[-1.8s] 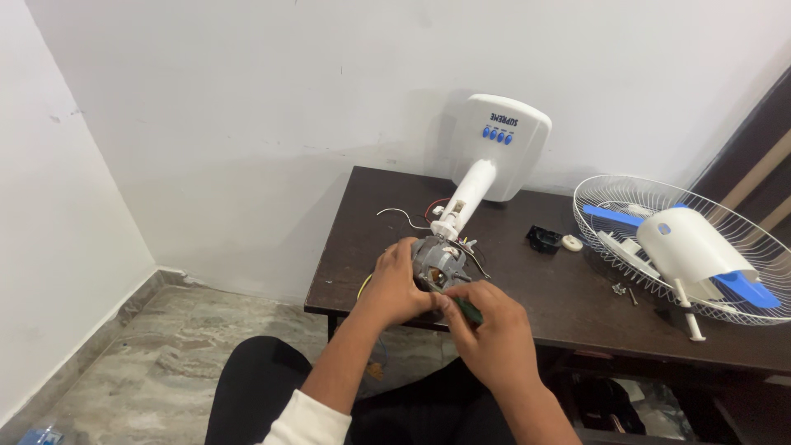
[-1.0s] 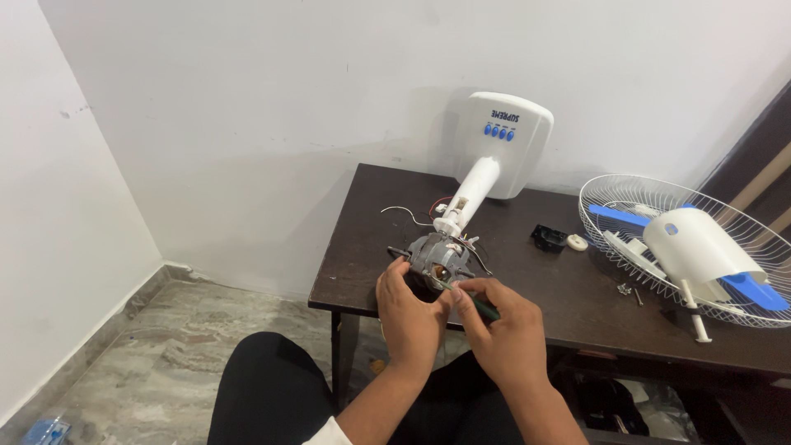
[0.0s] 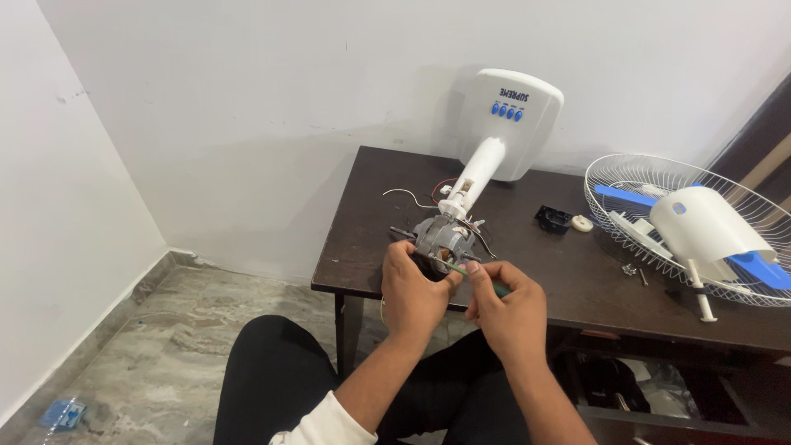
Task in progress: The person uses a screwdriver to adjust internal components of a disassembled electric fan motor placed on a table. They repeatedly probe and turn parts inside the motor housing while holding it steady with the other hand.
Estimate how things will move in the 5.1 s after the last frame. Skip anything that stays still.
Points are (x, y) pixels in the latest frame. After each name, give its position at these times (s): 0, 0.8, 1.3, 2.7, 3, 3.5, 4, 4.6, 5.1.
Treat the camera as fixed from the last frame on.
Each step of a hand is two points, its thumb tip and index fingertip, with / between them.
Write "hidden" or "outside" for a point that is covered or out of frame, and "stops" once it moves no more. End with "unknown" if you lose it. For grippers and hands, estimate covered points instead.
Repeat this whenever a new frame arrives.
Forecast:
right hand: (472, 266)/(468, 281) (468, 272)/(468, 274) (469, 273)/(471, 284) (470, 287)/(475, 277) (480, 281)/(475, 306) (475, 288)/(471, 299) (473, 286)/(474, 293) (473, 285)/(474, 296) (476, 282)/(476, 287)

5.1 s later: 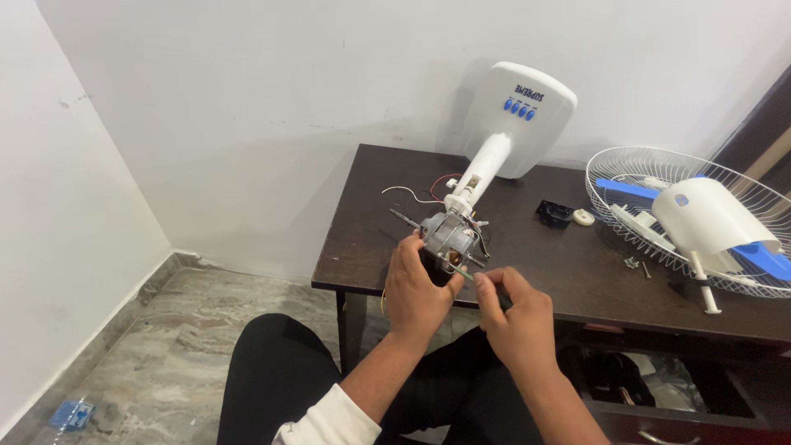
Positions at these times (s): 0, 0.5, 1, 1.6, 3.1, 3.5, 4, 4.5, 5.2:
left hand: (461, 270)/(420, 240) (449, 266)/(444, 249) stops

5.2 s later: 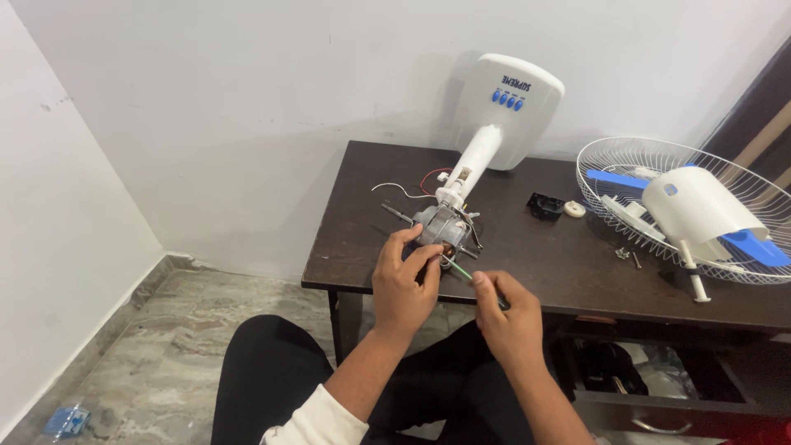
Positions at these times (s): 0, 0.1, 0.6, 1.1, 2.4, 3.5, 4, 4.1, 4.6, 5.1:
green-handled screwdriver: (476, 281) (479, 283) (480, 284) (479, 284) (477, 285) (519, 272) (502, 256) (494, 249) stops
left hand: (437, 259)/(437, 249) (437, 259)/(438, 248) (437, 258)/(438, 247) (437, 259)/(438, 248) (438, 260)/(438, 249) (439, 262)/(442, 247) (429, 260)/(424, 229) (419, 257)/(411, 222) (431, 259)/(421, 238) (436, 259)/(422, 238)
right hand: (477, 277)/(470, 286) (471, 280)/(473, 277) (474, 277)/(475, 278) (485, 272)/(472, 288) (478, 276)/(471, 286) (515, 272)/(510, 258) (492, 246)/(488, 247) (475, 251)/(470, 249) (443, 253)/(445, 258) (443, 252)/(445, 256)

